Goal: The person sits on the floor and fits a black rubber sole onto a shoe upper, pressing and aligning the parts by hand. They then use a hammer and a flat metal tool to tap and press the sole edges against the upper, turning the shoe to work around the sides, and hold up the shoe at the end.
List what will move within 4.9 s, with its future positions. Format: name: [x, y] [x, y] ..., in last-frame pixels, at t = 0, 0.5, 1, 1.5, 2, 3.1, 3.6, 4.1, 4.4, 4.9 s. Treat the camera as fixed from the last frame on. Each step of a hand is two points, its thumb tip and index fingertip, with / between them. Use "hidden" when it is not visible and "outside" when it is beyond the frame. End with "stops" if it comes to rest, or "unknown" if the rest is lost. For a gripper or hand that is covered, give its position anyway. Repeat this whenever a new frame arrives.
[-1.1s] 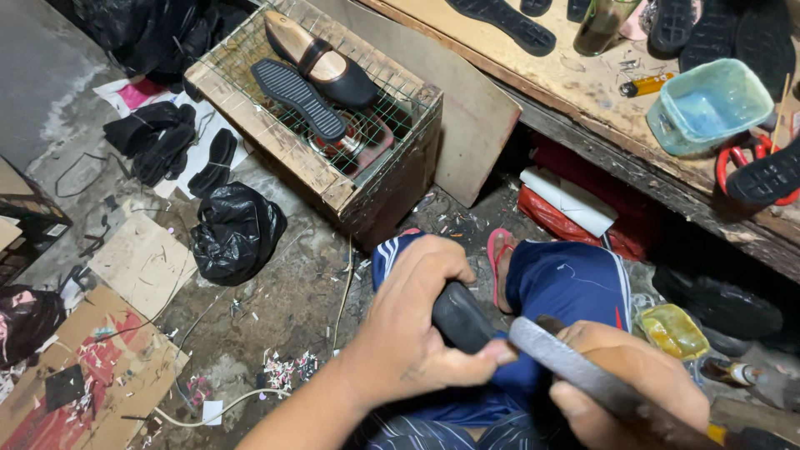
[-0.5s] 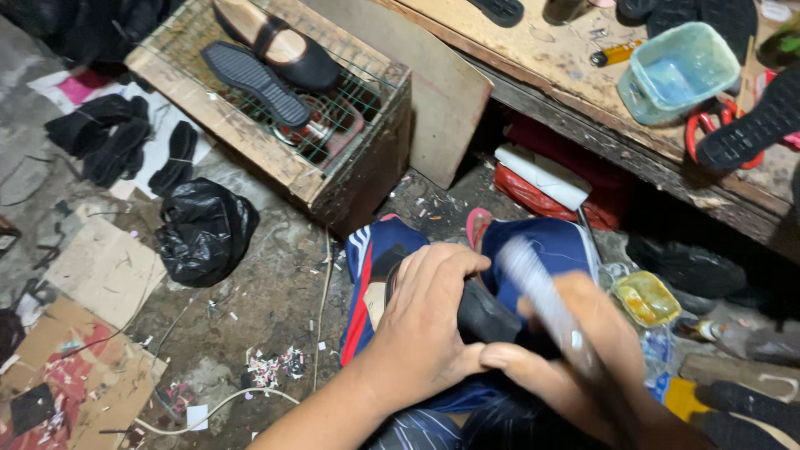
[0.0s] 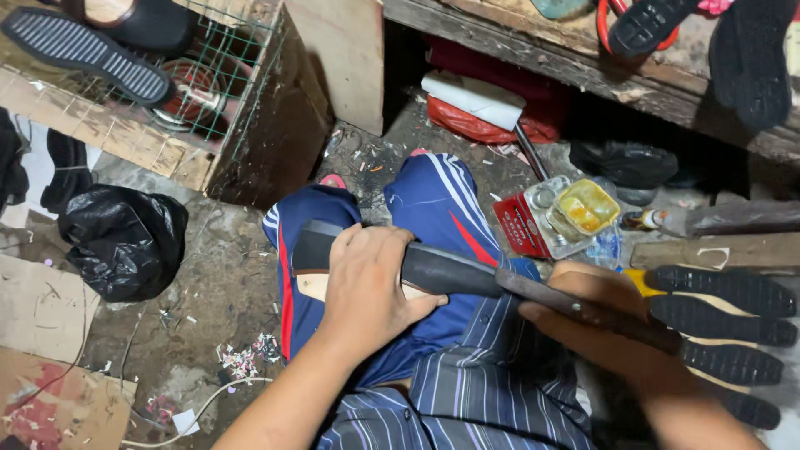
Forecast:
black strapped shoe with ribbed sole on a last: [410, 266] [397, 265] [381, 270] [382, 273] [376, 221] [371, 227] [350, 287] [340, 277] [341, 279] [372, 210]
cobbler's hammer with long flat metal head: [585, 311] [517, 291] [503, 264] [463, 243] [509, 221] [567, 191] [416, 212] [350, 191] [391, 187] [577, 196]
left hand: [441, 304]/[412, 238] [440, 299]/[414, 238] [329, 238]/[309, 232] [330, 243]/[307, 238] [312, 217]/[293, 197] [304, 185]/[298, 191] [339, 208]/[316, 217] [320, 178]/[320, 213] [332, 188]/[316, 220] [306, 199]/[295, 194]
right hand: [527, 317]/[552, 311] [466, 290]/[485, 281] [458, 278]/[481, 271] [432, 274]/[437, 266] [511, 264]/[513, 225] [540, 242]/[536, 225] [392, 251]/[400, 242] [341, 247]/[349, 219] [371, 230]/[385, 225] [519, 267]/[520, 256]

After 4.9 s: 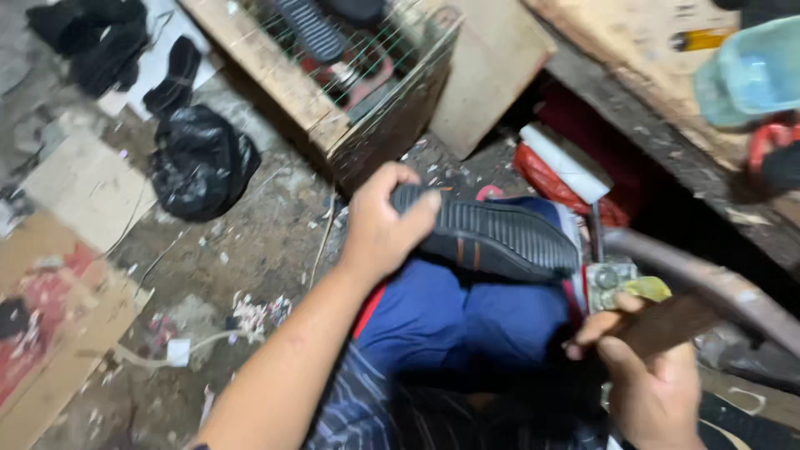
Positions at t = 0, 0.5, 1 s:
cobbler's hammer with long flat metal head: [681, 300] [519, 268] [614, 260]
left hand: [431, 203]/[417, 193] [447, 221]/[438, 209] [444, 225]/[434, 209]
right hand: [593, 343]/[596, 332] [517, 310]/[536, 281] [556, 323]/[570, 301]

